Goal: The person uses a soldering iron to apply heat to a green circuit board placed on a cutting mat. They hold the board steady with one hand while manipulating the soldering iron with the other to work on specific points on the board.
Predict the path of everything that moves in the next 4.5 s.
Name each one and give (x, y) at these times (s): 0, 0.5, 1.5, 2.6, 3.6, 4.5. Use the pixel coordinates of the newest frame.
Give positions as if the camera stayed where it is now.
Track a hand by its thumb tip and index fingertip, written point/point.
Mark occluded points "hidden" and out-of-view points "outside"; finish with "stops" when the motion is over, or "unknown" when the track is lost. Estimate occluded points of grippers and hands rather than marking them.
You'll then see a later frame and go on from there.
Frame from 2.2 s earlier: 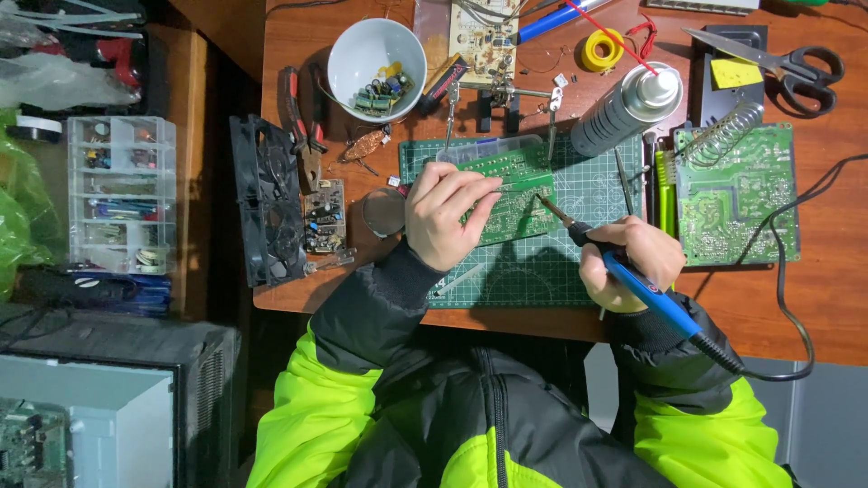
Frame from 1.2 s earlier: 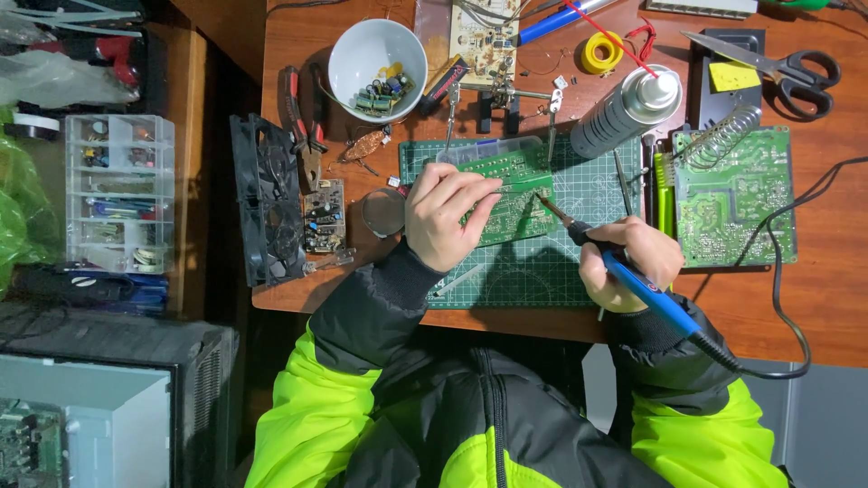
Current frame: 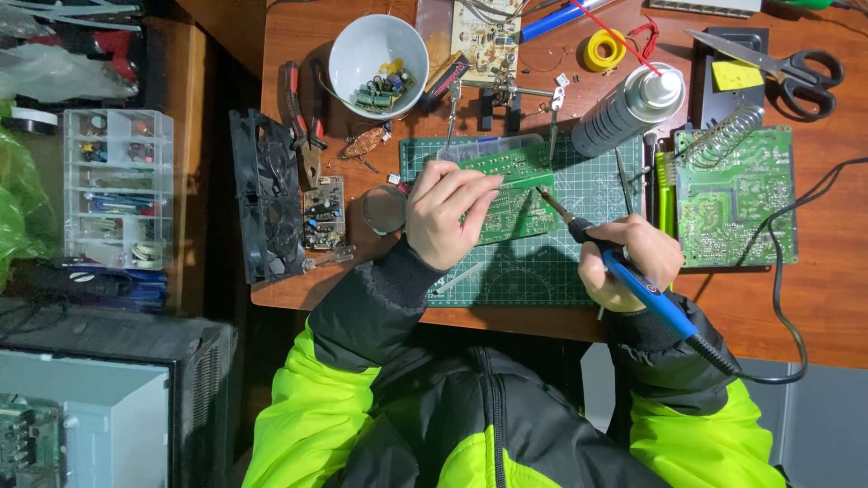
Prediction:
blue soldering iron: (629, 275) (627, 279) (653, 294) (652, 291) (654, 285) (646, 286)
thin dark tweezers: (500, 186) (500, 185) (497, 227) (496, 242) (505, 204) (510, 207)
left hand: (492, 188)/(503, 181) (492, 189)/(502, 178) (502, 250)/(501, 244) (495, 249)/(499, 245) (499, 206)/(503, 205) (508, 209)/(505, 208)
right hand: (590, 239)/(590, 239) (589, 240)/(587, 243) (623, 258)/(621, 244) (616, 249)/(616, 243) (618, 243)/(616, 238) (603, 245)/(600, 236)

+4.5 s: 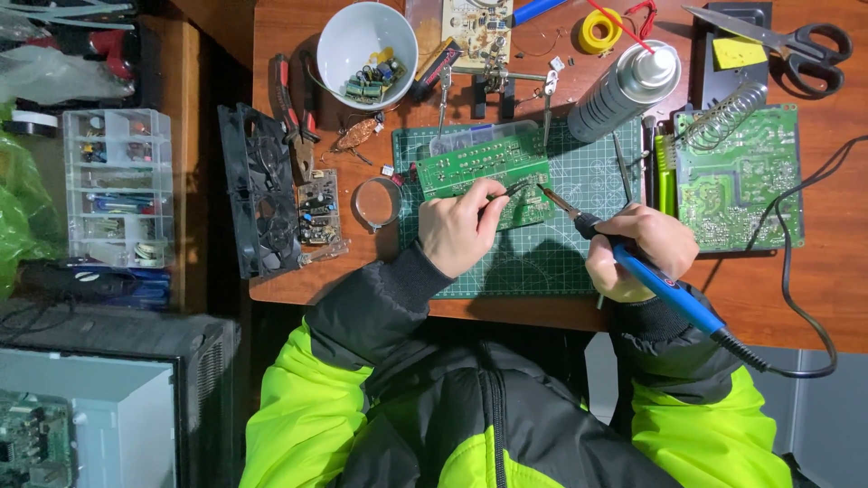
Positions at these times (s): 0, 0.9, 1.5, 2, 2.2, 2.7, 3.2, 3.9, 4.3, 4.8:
blue soldering iron: (642, 272) (641, 269) (652, 261) (650, 254) (650, 256) stops
right hand: (597, 232)/(594, 222) (599, 238)/(595, 231) (609, 216)/(603, 215) (603, 214)/(600, 217) stops

